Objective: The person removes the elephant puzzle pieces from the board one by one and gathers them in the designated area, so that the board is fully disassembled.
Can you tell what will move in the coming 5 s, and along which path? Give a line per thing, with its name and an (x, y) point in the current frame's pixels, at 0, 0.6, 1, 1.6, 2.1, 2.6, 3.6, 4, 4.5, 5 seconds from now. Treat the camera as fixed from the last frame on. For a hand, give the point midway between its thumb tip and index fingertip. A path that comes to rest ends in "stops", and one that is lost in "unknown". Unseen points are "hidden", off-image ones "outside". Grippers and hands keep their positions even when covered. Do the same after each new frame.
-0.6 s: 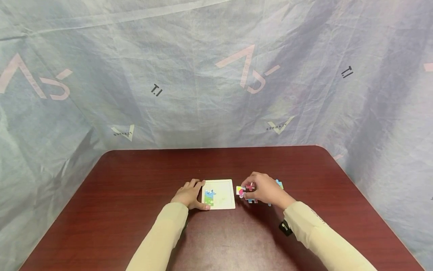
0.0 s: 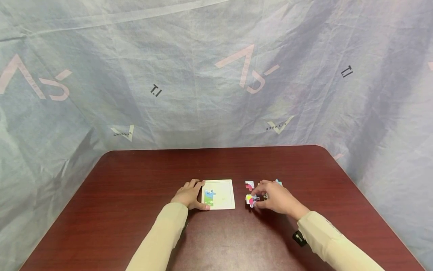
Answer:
yellow and pink puzzle piece: (251, 200) (254, 212) (255, 213) (254, 214) (254, 214) (254, 214) hidden hidden hidden hidden
right hand: (256, 202) (259, 213) (259, 214) (253, 202) (239, 195) (228, 192) (213, 196) stops

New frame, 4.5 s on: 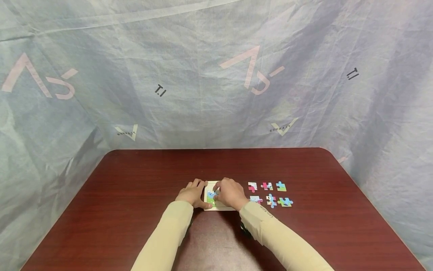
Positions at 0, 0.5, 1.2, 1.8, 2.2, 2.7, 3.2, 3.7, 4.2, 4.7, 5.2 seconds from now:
light blue puzzle piece: (212, 194) (213, 194) (213, 195) (212, 195) (214, 191) (214, 191) (215, 191) (215, 191) (215, 191) (220, 188) (230, 188)
right hand: (216, 195) (217, 195) (217, 195) (216, 194) (218, 189) (219, 192) (221, 194) (220, 193) (220, 193) (224, 189) (233, 190)

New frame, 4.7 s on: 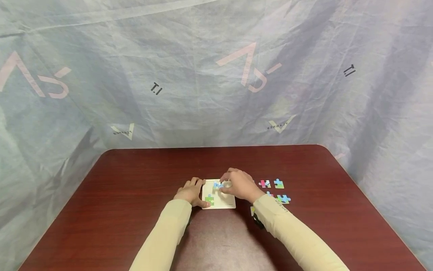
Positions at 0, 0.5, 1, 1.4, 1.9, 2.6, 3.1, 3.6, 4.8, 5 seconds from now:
light blue puzzle piece: (218, 187) (227, 187) (237, 188) (248, 188) (265, 197) (275, 206) (274, 213) stops
right hand: (222, 187) (231, 188) (241, 189) (253, 191) (268, 198) (279, 208) (278, 216) (277, 212) (229, 196) (222, 199)

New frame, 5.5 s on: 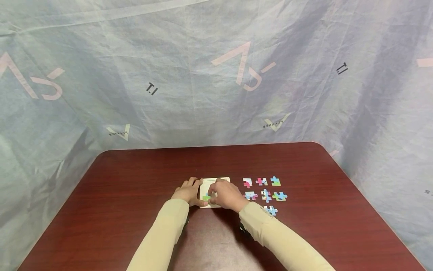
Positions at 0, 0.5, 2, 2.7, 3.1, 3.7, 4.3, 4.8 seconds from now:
green puzzle piece: (207, 198) (208, 197) (221, 191) (238, 189) (250, 193) (270, 198) (285, 209) hidden
right hand: (212, 200) (214, 199) (225, 193) (243, 192) (255, 195) (275, 201) (289, 211) unknown

